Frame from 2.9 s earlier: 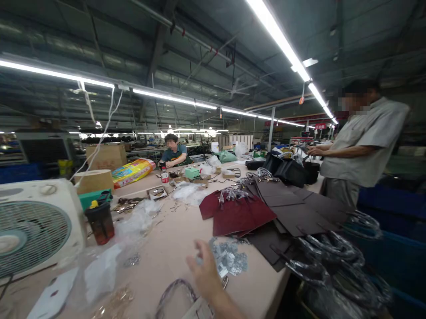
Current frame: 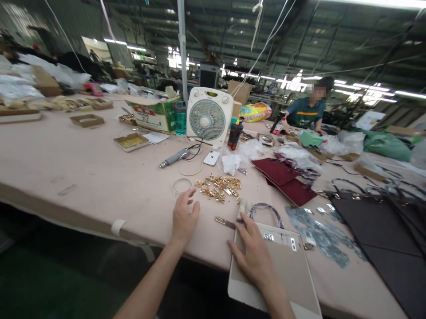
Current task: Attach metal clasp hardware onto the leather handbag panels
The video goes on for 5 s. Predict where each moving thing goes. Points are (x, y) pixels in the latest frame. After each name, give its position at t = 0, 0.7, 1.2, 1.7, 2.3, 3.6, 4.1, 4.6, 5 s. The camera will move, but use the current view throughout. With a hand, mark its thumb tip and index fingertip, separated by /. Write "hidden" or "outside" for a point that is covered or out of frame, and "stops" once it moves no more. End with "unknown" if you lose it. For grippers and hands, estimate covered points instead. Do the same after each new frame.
beige-backed handbag panel with side straps: (273, 272) (262, 240) hidden hidden (270, 266) stops
strip of masking tape: (118, 228) (118, 228) (118, 228) (118, 228) (92, 278) (149, 307) (160, 259) (197, 268) (218, 283)
left hand: (196, 202)/(196, 190) (164, 192)/(173, 181) (140, 188)/(147, 177) (93, 228)/(101, 229) (103, 258)/(110, 271) (164, 284)/(167, 307) (162, 242)/(164, 260) (199, 267)/(199, 259) (219, 279)/(225, 280)
right hand: (232, 240)/(233, 220) (226, 218)/(228, 205) unknown

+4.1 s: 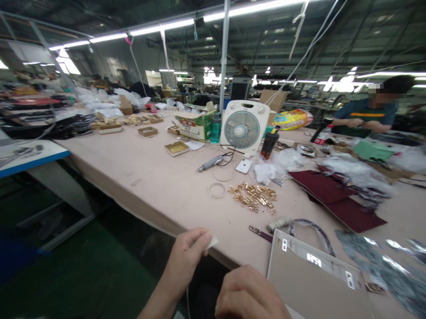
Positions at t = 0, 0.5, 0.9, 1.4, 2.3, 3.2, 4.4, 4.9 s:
strip of masking tape: (208, 245) (237, 264) (257, 285) (249, 276) (236, 263) (246, 270) (228, 264) (229, 258)
left hand: (210, 232)/(209, 248) (240, 263)/(237, 258) (259, 280)/(264, 285) unknown
right hand: (218, 314)/(210, 315) (316, 235)/(308, 235) (289, 234)/(285, 241) (283, 237)/(283, 228) (275, 248)/(273, 233) (254, 266)/(251, 271) (262, 296)/(256, 302) (345, 246)/(338, 247)

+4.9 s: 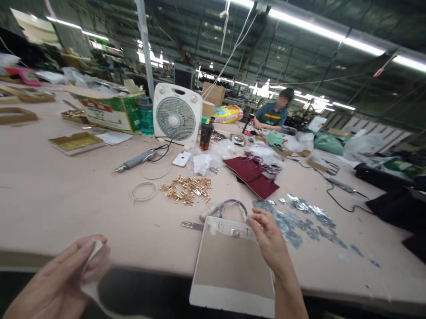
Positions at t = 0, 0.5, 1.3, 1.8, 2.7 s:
strip of masking tape: (127, 286) (133, 276) (201, 274) (211, 280) (200, 276)
right hand: (251, 218)/(248, 220) (237, 227)/(234, 232) (239, 221)/(238, 216) (222, 282)/(214, 275) (221, 272)/(216, 280)

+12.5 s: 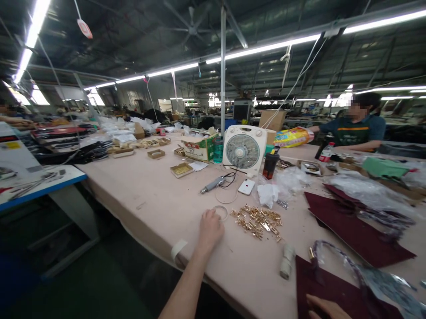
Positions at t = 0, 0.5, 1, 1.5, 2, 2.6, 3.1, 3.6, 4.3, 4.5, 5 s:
thin roll of tape: (220, 213) (228, 238) (235, 247) (233, 246) (231, 245) (228, 242) (210, 221) stops
gold metal clasp: hidden hidden hidden hidden hidden hidden hidden hidden (327, 276) (334, 280) (334, 282)
left hand: (219, 225)/(222, 218) (236, 262)/(233, 238) (236, 262)/(243, 250) (238, 259)/(242, 252) (241, 260)/(247, 264) (240, 252)/(241, 260) (216, 225)/(220, 211) (260, 237)/(263, 235) (329, 278)/(329, 278) (337, 284)/(337, 284) (332, 284)/(336, 287)

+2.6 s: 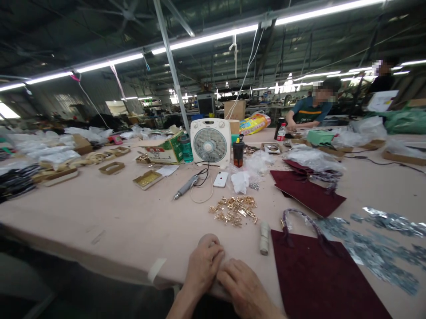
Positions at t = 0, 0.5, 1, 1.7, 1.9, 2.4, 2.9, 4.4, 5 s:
thin roll of tape: (209, 244) (187, 228) (184, 229) stops
gold metal clasp: hidden hidden hidden (295, 243) (300, 245) (300, 246) (293, 254) (329, 265) (334, 272)
left hand: (221, 251)/(224, 258) (193, 231)/(195, 214) (238, 227)/(240, 224) (296, 244)/(296, 244) (303, 247)/(303, 247) (299, 249)/(302, 250) (297, 258)/(293, 257) (331, 275)/(329, 258) (346, 283)/(335, 258)
right hand: (229, 280)/(219, 282) (287, 252)/(284, 254) (292, 256)/(289, 254) (307, 245)/(299, 237) (313, 249)/(303, 239) (309, 250)/(303, 242) (301, 258)/(293, 247) (335, 269)/(328, 263) (345, 289)/(340, 279)

